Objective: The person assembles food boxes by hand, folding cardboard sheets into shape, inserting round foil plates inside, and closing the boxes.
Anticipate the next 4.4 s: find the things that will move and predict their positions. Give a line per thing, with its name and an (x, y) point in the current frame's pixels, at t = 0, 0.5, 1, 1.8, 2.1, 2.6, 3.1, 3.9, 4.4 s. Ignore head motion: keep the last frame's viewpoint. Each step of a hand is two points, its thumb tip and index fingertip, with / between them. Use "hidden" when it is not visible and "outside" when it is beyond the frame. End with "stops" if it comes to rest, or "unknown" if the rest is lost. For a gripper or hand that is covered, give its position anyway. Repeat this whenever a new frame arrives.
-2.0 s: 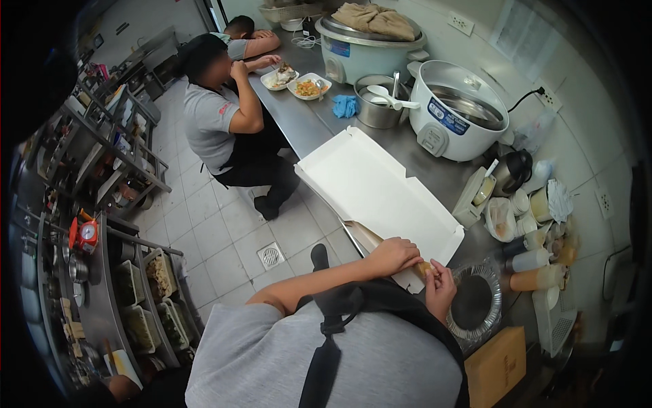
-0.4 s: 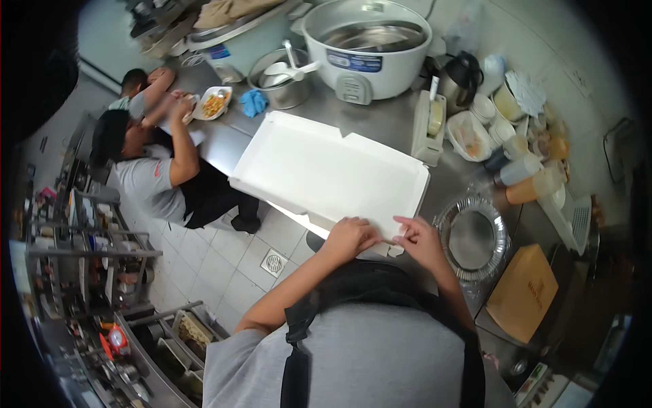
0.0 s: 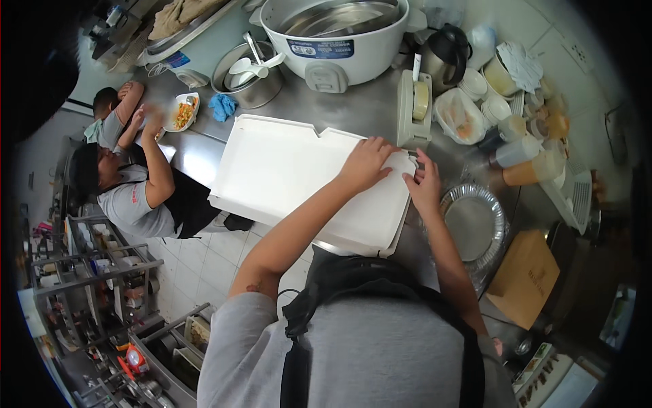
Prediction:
brown and white cardboard food box: (310, 184) (307, 182) (307, 183) (316, 190) (316, 189) (305, 177) (349, 163) (310, 192) (310, 184)
left hand: (390, 171)/(395, 153) (405, 171)/(408, 162) (400, 172)/(406, 165) (380, 168)/(384, 165) (381, 171)/(386, 168) (388, 169)/(393, 164) (296, 114)/(290, 102) (272, 207)/(252, 190) (356, 232)/(345, 205)
right hand: (406, 178)/(419, 150) (418, 183)/(423, 155) (422, 175)/(418, 167) (425, 192)/(416, 176) (424, 195)/(415, 176) (427, 187)/(412, 162) (481, 184)/(466, 171) (404, 222)/(405, 186) (402, 225)/(382, 205)

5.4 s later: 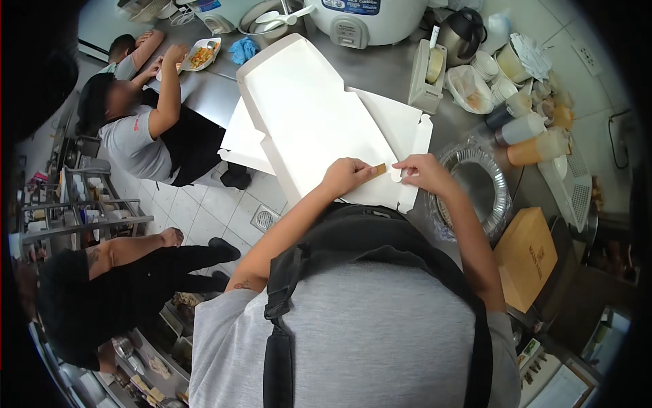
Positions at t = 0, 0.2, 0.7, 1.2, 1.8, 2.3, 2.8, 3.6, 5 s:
brown and white cardboard food box: (314, 124) (308, 124) (311, 125) (314, 122) (316, 125) (314, 125) (312, 123) (309, 126) (323, 110)
left hand: (373, 172)/(367, 174) (375, 169)/(367, 173) (379, 172)/(370, 175) (380, 171)/(371, 174) (374, 189)/(371, 181) (372, 185)/(365, 181) (372, 180)/(362, 180) (292, 190)/(288, 186) (339, 192)/(333, 192)
right hand: (404, 183)/(395, 167) (403, 174)/(397, 166) (396, 175)/(389, 168) (388, 176)/(390, 173) (385, 177)/(386, 172) (391, 176)/(392, 171) (392, 166)/(394, 163) (360, 199)/(352, 175) (345, 186)/(345, 182)

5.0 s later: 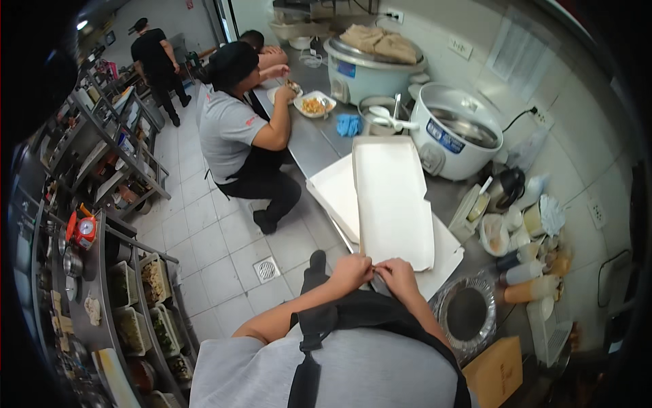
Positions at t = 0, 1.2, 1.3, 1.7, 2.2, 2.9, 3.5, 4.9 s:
left hand: (371, 272)/(366, 271) (379, 277)/(374, 273) (380, 277)/(374, 274) (388, 272)/(382, 269) (383, 252)/(387, 244) (442, 255)/(426, 268) (415, 262)/(411, 270) (471, 354)/(473, 342)
right hand: (378, 270)/(378, 268) (387, 273)/(386, 272) (386, 272)/(386, 271) (394, 265)/(393, 264) (406, 247)/(404, 239) (354, 324)/(377, 344) (306, 318)/(309, 329) (448, 319)/(460, 309)

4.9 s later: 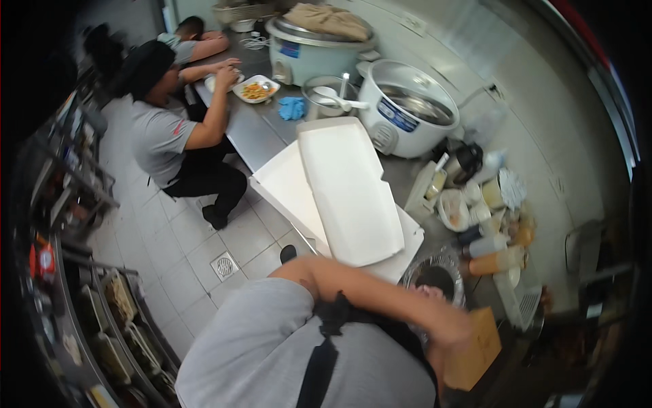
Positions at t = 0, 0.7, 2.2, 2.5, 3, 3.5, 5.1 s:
brown and white cardboard food box: (351, 192) (350, 191) (340, 193) (341, 193) (349, 194) (350, 193) (333, 216)
round foil plate: (436, 284) (436, 289) (440, 292) (440, 289) (434, 295) (354, 216) (338, 235)
left hand: (446, 335)/(446, 323) (378, 269)/(380, 276) (368, 260)/(369, 268) (368, 260)/(369, 267) (372, 259)/(375, 264) (334, 211)/(319, 188) (297, 186)/(295, 183)
right hand: (416, 300)/(427, 289) (436, 290)/(463, 273) (399, 299)/(409, 289) (404, 299)/(417, 294) (443, 292)/(446, 293) (350, 255)/(353, 250) (375, 202)/(377, 206)

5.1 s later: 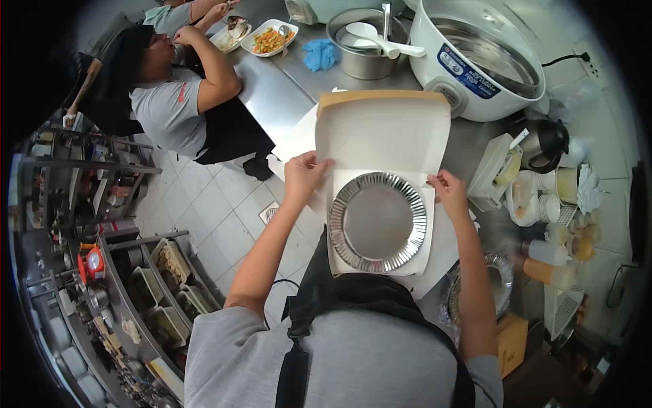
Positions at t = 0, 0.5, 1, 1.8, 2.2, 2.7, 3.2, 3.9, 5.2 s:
brown and white cardboard food box: (379, 175) (389, 189) (390, 176) (391, 190) (391, 180) (395, 187) (399, 187) (403, 218) (392, 180)
round foil plate: (378, 222) (382, 226) (387, 223) (384, 221) (384, 216) (389, 218) (391, 218) hidden hidden
left hand: (328, 159)/(326, 153) (340, 174)/(339, 168) (336, 164)/(330, 163) (336, 169)/(339, 163) (342, 178)/(345, 158) (348, 176)/(350, 162) (347, 175)/(356, 158) (368, 195)/(363, 171) (369, 205)/(341, 163)
right hand: (427, 174)/(429, 178) (433, 183)/(438, 185) (444, 178)/(441, 182) (436, 200)/(434, 192) (431, 183)/(435, 184) (431, 182)/(437, 175) (445, 196)/(444, 182) (444, 214)/(439, 197) (433, 185)/(422, 190)

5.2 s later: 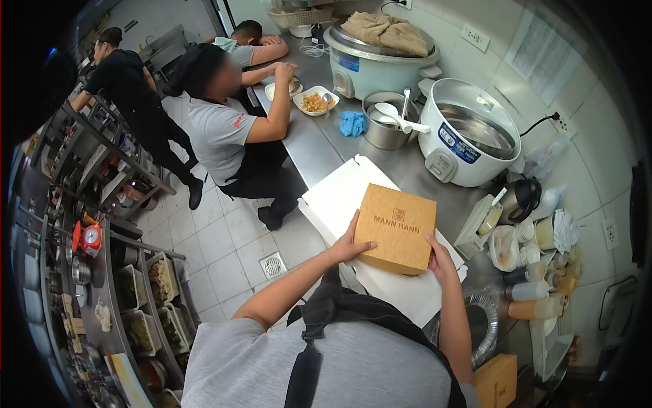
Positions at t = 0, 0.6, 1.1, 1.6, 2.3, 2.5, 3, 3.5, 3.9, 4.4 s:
brown and white cardboard food box: (395, 228) (397, 226) (399, 228) (401, 217) (401, 215) (404, 209) (398, 211) (392, 201) (399, 187) (495, 247)
left hand: (376, 244)/(356, 211) (377, 244)/(355, 215) (377, 243)/(358, 224) (372, 229)/(369, 228) (383, 239)/(382, 236) (398, 244)/(398, 244) (402, 265)/(400, 250) (375, 250)/(375, 238) (389, 220)/(392, 218) (357, 227)/(348, 187)
right hand: (429, 234)/(419, 241) (424, 264)/(423, 261) (426, 268)/(425, 263) (423, 257)/(422, 248) (417, 263)/(419, 252) (416, 259)/(413, 251) (410, 256)/(399, 256) (393, 256)/(409, 228) (401, 227)/(408, 200) (495, 310)/(520, 294)

